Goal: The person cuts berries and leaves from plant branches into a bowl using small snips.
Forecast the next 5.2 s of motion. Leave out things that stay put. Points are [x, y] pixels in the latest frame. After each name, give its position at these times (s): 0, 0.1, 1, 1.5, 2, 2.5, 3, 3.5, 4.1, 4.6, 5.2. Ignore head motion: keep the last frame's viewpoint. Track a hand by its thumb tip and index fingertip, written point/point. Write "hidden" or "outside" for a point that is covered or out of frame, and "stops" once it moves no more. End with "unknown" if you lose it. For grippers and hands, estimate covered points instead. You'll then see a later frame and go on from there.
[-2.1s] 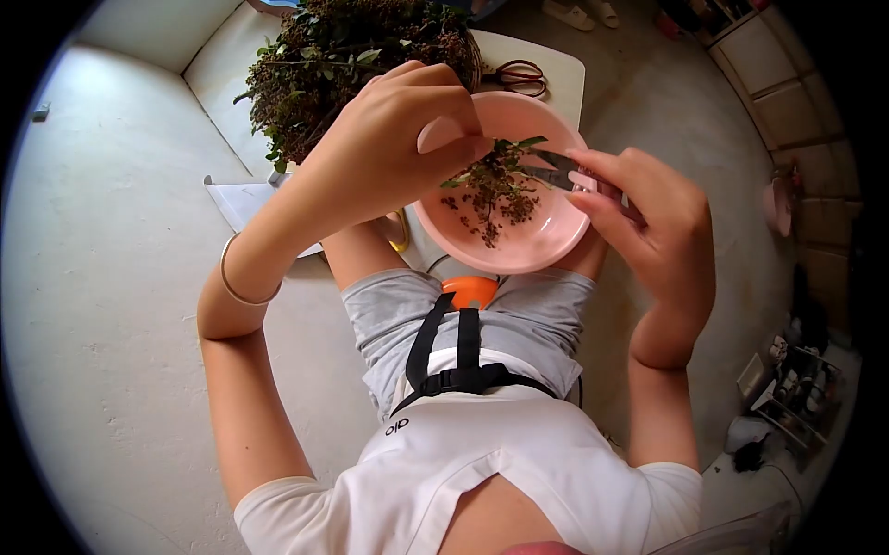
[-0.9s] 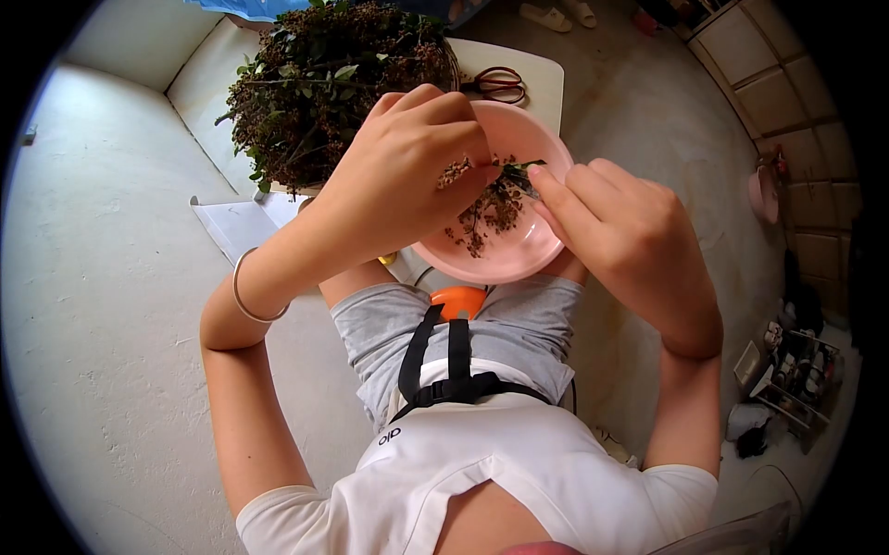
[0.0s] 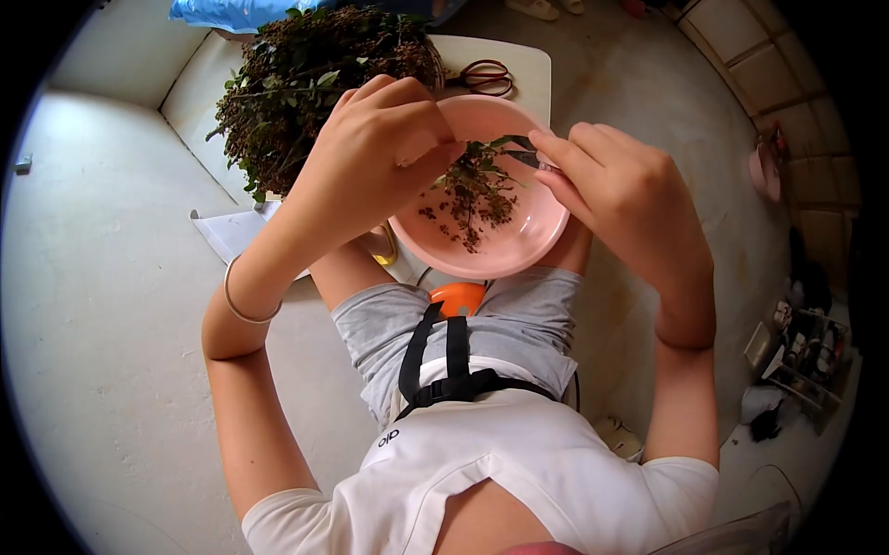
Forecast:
small pink-handled snips: [536, 158] [524, 171] hidden hidden [570, 156] [543, 184] [537, 202] [530, 197] [505, 139] [513, 127] [505, 161]
leafy sprig with berries: [475, 166] [476, 166] [481, 166] [484, 166] [478, 170] [474, 185] [478, 195] [475, 191] [453, 149] [445, 140] [455, 162]
right hand: [554, 172]/[541, 138] [550, 181]/[540, 146] [539, 183]/[518, 156] [536, 178]/[525, 152] [577, 170]/[571, 137] [558, 186]/[542, 175] [549, 197]/[537, 196] [542, 190]/[531, 194] [515, 134]/[503, 142] [514, 137]/[506, 113] [556, 180]/[523, 144]

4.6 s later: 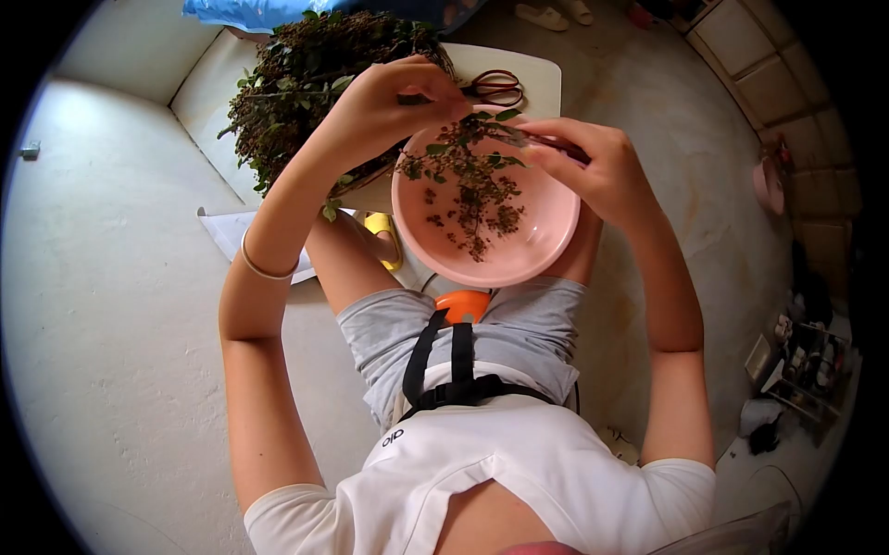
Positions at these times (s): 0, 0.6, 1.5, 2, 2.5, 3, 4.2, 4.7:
small pink-handled snips: [528, 139] [521, 172] hidden hidden [557, 173] [542, 198] [504, 190] [498, 194]
leafy sprig with berries: [461, 148] [471, 170] [479, 175] [477, 173] [475, 173] [487, 180] [477, 174] [481, 176]
left hand: [460, 107]/[454, 102] [484, 137]/[475, 130] [492, 143]/[486, 135] [495, 140]/[488, 131] [479, 145]/[473, 134] [473, 164]/[467, 151] [460, 167]/[451, 153] [455, 159]/[451, 150]
right hand: [528, 148]/[521, 125] [568, 191]/[539, 155] [573, 198]/[552, 166] [572, 189]/[541, 150] [566, 187]/[560, 159] [536, 213]/[534, 192] [509, 191]/[499, 184] [507, 195]/[487, 196]

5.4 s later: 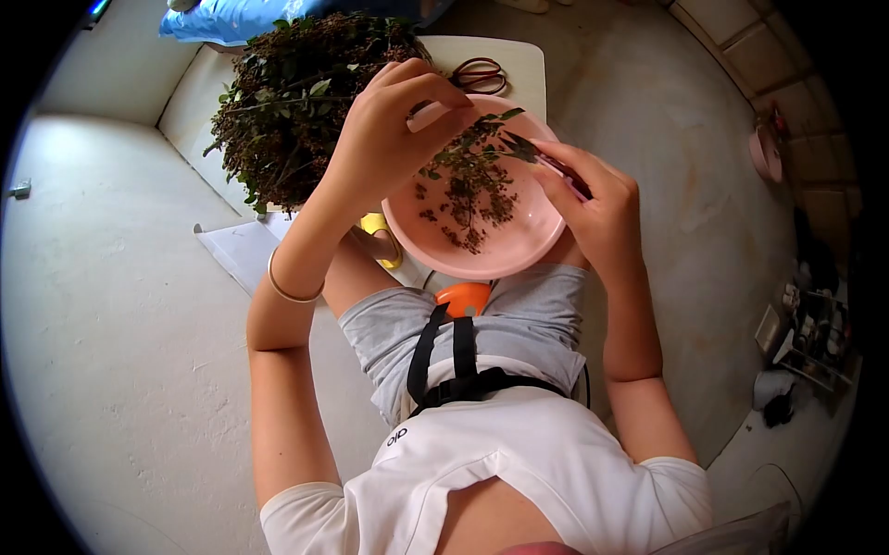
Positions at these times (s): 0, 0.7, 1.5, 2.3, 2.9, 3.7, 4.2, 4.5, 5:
small pink-handled snips: [542, 158] [519, 163] [517, 160] [518, 146] [497, 182] [383, 257] [372, 263] [374, 262] [385, 250]
leafy sprig with berries: [469, 153] [467, 157] [464, 157] [464, 160] [430, 165] [387, 214] [380, 221] [383, 220] [392, 208]
left hand: [466, 113]/[460, 103] [468, 122]/[463, 112] [467, 123]/[462, 112] [478, 111]/[468, 101] [402, 133]/[395, 119] [329, 246]/[317, 235] [327, 256]/[316, 250] [331, 255]/[321, 248] [344, 239]/[334, 231]
right hand: [545, 167]/[546, 141] [532, 170]/[522, 138] [535, 172]/[522, 141] [554, 164]/[523, 127] [510, 185]/[495, 172] [394, 253]/[369, 267] [380, 270]/[365, 265] [381, 266]/[366, 268] [396, 250]/[374, 259]

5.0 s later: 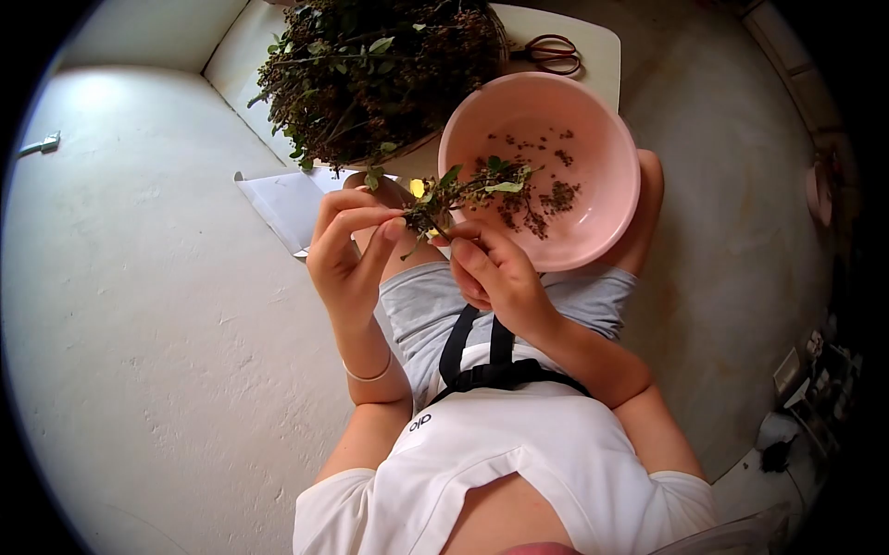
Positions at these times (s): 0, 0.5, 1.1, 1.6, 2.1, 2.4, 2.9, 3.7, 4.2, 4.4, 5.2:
small pink-handled snips: [446, 237] [519, 213] [619, 189] [638, 191] [634, 191] [634, 185] [623, 170] [604, 130] [585, 125] [588, 125] [566, 129]
leafy sprig with berries: [460, 193] [498, 163] [562, 169] [573, 177] [574, 177] [574, 178] [567, 171] [534, 146] [532, 145] [532, 144] [516, 143]
left hand: [402, 220]/[392, 210] [461, 151]/[448, 141] [578, 135]/[559, 121] [609, 144]/[588, 127] unknown
right hand: [459, 240]/[432, 243] [534, 217]/[503, 208] [631, 203]/[635, 183] [653, 209]/[656, 189] [650, 207]/[654, 192] [647, 200]/[645, 191] [631, 182]/[633, 170] [607, 145]/[608, 130] [599, 136]/[591, 123] [596, 137]/[595, 122] [562, 136]/[572, 116]

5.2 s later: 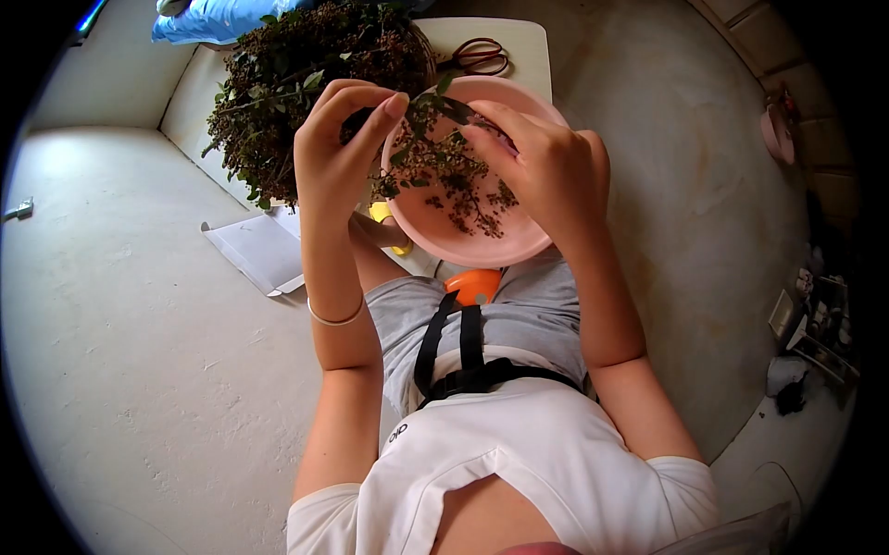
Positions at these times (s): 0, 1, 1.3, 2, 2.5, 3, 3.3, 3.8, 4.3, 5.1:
small pink-handled snips: [475, 121] [485, 157] [510, 148] [479, 154] [414, 178] [405, 170] [409, 169] [408, 164] [418, 160] [421, 181]
leafy sprig with berries: [429, 146] [402, 170] [403, 169] [391, 173] [387, 171] [384, 167] stops
left hand: [398, 99]/[392, 97] [340, 154]/[330, 143] [340, 162]/[329, 151] [339, 164]/[330, 154] [341, 161]/[331, 155] [341, 154]/[332, 148] [339, 152]/[330, 147] stops
right hand: [471, 129]/[480, 107] [474, 161]/[487, 146] [503, 157]/[515, 139] [470, 164]/[487, 149] [418, 196]/[425, 188] [411, 172]/[404, 180] [415, 173]/[413, 179] [413, 166]/[407, 179] [427, 160]/[422, 173] [427, 156]/[412, 188]

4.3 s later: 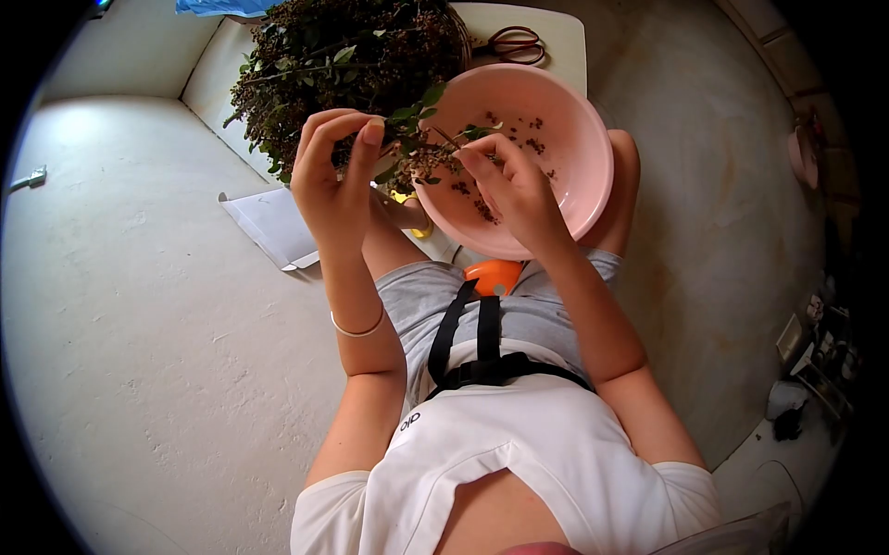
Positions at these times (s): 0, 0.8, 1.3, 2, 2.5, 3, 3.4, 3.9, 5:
small pink-handled snips: [456, 144] [458, 166] [465, 139] [445, 152] [462, 166] [456, 158] [465, 143] [468, 132] [483, 132]
leafy sprig with berries: [421, 143] [422, 146] [423, 147] [428, 163] [428, 175] [446, 175] [449, 160] [450, 143] [451, 133]
right hand: [466, 146]/[457, 158] [466, 141]/[447, 172] [470, 141]/[465, 151] [450, 153]/[447, 153] [457, 175]/[456, 163] [460, 159]/[464, 160] [471, 140]/[469, 148] [481, 126]/[470, 142] [493, 133]/[487, 146]

